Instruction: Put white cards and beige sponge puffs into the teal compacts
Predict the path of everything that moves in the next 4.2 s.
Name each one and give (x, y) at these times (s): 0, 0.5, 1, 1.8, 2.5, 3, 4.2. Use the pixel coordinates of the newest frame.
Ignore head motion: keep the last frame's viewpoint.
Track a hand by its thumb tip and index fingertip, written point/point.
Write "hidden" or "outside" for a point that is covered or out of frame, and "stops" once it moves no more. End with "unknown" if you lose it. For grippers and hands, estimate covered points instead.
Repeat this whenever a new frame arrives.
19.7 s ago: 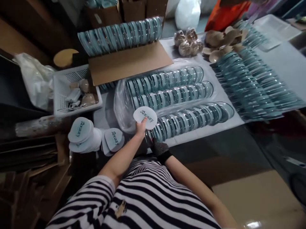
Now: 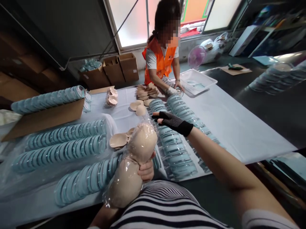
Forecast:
clear plastic bag of beige sponge puffs: hidden (135, 167) (145, 154) (133, 159) (136, 143) (156, 149) (125, 123)
right hand: (156, 122)/(152, 118) (157, 126)/(157, 125) (164, 109)/(163, 113) unknown

